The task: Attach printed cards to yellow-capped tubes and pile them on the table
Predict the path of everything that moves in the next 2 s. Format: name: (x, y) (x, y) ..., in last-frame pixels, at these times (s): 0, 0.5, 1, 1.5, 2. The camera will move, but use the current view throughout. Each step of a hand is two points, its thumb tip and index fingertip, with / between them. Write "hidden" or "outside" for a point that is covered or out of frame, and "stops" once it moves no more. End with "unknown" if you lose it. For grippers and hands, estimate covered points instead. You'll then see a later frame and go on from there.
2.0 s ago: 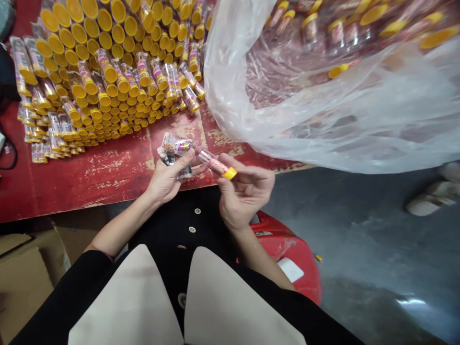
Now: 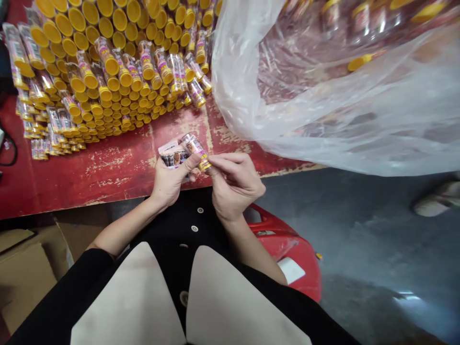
stack of printed cards: (175, 158) (157, 145) (176, 140) (179, 146) (175, 159)
clear yellow-capped tube: (198, 153) (176, 69) hidden hidden hidden
clear yellow-capped tube: hidden hidden hidden (232, 146) (236, 162)
left hand: (202, 154)/(190, 154) (159, 130)/(161, 125) (200, 131)/(187, 130) (191, 131)/(187, 134) (185, 139)/(185, 142)
right hand: (206, 166)/(209, 160) (184, 68)/(181, 53) unknown

